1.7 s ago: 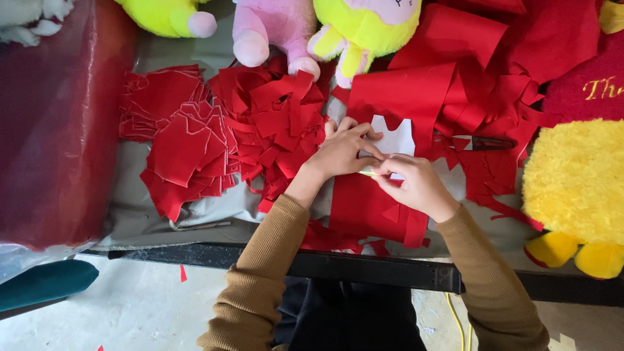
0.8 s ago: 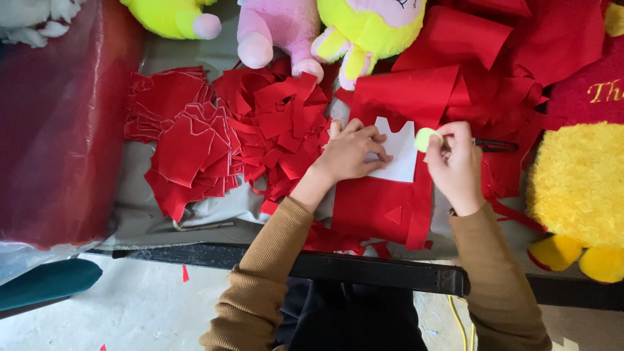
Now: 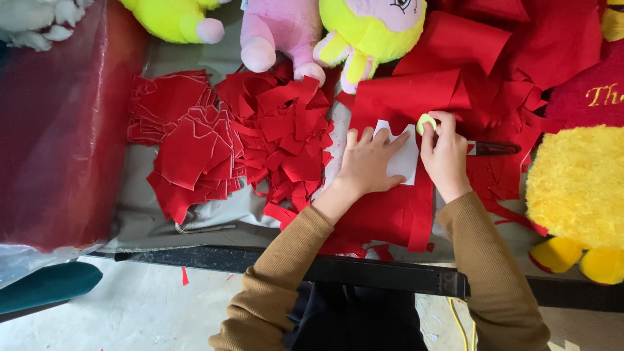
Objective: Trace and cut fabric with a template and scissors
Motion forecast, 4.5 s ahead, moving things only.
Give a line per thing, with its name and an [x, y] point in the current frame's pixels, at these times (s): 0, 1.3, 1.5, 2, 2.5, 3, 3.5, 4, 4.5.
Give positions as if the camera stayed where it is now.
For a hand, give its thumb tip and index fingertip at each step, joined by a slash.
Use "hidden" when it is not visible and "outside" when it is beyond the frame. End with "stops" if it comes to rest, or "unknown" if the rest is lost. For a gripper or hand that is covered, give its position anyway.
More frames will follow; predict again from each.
yellow tailor's chalk: [426, 124] [417, 144] [419, 145] [424, 143] [419, 160] [427, 146] [436, 132] [413, 119] [405, 119]
right hand: [428, 124]/[431, 114] [419, 140]/[421, 137] [423, 143]/[423, 138] [427, 142]/[433, 138] [417, 161]/[420, 157] [413, 171]/[414, 170] [439, 134]/[441, 132] [416, 116]/[414, 118] [408, 115]/[408, 121]

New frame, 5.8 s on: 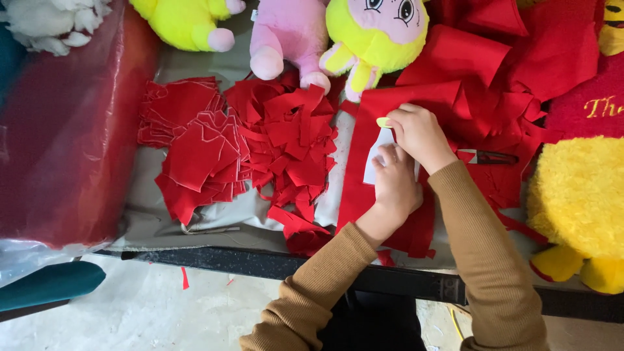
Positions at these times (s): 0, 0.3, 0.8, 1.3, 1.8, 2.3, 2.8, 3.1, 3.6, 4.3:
yellow tailor's chalk: [385, 123] [392, 123] [379, 131] [374, 141] [371, 146] [374, 143] [373, 146] [371, 148] [375, 144] [372, 151]
right hand: [388, 120]/[390, 126] [396, 120]/[398, 125] [388, 127]/[385, 133] [385, 137]/[384, 144] [381, 143]/[381, 150] [377, 138]/[379, 146] [379, 139]/[380, 147] [378, 143]/[378, 149] [380, 138]/[379, 145] [375, 145]/[379, 150]

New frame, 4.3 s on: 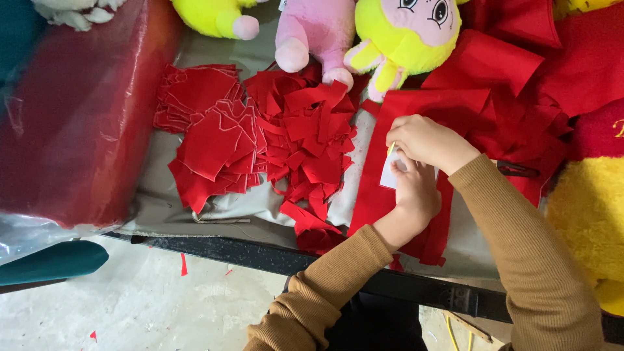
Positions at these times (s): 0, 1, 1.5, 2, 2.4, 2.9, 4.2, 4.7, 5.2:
yellow tailor's chalk: [391, 149] [384, 170] [379, 184] [440, 118] [422, 130] [421, 131] [432, 142] [426, 149] [421, 140]
left hand: [435, 193]/[420, 162] [429, 188]/[415, 170] [433, 189]/[422, 163] [428, 192]/[424, 154] [430, 197]/[422, 154] stops
right hand: [394, 144]/[398, 149] [389, 165]/[389, 172] [399, 160]/[407, 159] [442, 122]/[444, 106] [425, 132]/[425, 126] [423, 131]/[424, 130] [435, 136]/[433, 142] [431, 141]/[425, 144] [423, 138]/[423, 136]

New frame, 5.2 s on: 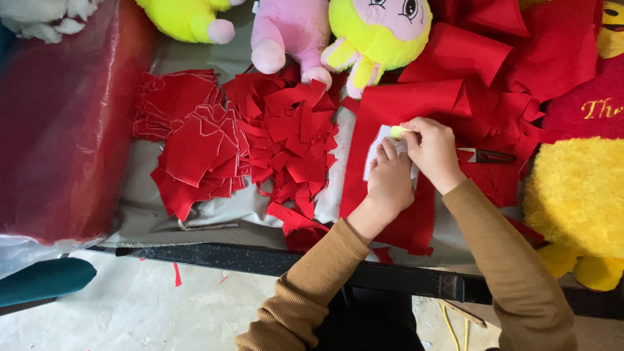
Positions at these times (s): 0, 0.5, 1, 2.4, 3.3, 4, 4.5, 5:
white paper template: [390, 155] [404, 157] [370, 119] [338, 126] stops
yellow tailor's chalk: [399, 132] [465, 137] [469, 165] stops
red fabric sheet: [393, 165] [393, 165] [393, 165] [397, 157] [407, 117] stops
black thread snips: [487, 155] [492, 156] [497, 156] [464, 169] [450, 157] [447, 158] stops
left hand: [411, 191]/[401, 154] [414, 185]/[399, 148] [362, 139]/[336, 97] [411, 147]/[415, 151] [428, 140]/[413, 125] [439, 150]/[418, 134] [444, 151]/[422, 138] [445, 153]/[426, 143]
right hand: [402, 130]/[401, 128] [476, 134]/[469, 124] [507, 160]/[498, 139] [463, 182]/[436, 165] [440, 153]/[439, 147] [439, 155]/[437, 153] stops

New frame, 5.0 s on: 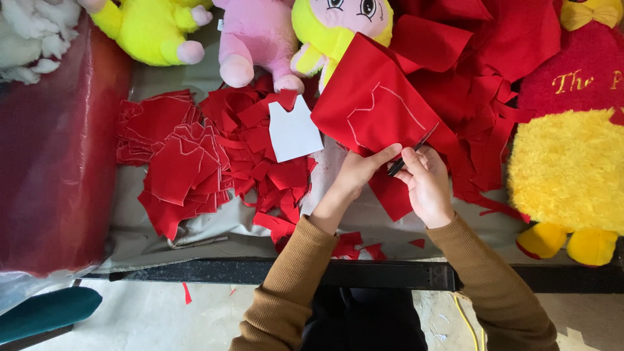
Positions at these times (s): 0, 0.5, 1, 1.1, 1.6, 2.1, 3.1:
red fabric sheet: [379, 117] [379, 118] [380, 118] [380, 118] [381, 118] [358, 112] [360, 118]
black thread snips: [411, 152] [413, 152] [414, 152] [414, 153] [423, 150] [390, 173] [398, 158]
left hand: [409, 145]/[393, 137] [410, 145]/[394, 137] [412, 146]/[395, 136] [411, 147]/[396, 137] [410, 146]/[392, 135] [353, 132]/[353, 129] [385, 143]/[377, 138]
right hand: [409, 150]/[409, 147] [413, 149]/[414, 146] [414, 151]/[413, 149] [413, 151]/[413, 150] [422, 145]/[419, 150] [390, 174]/[381, 183] [401, 153]/[388, 161]

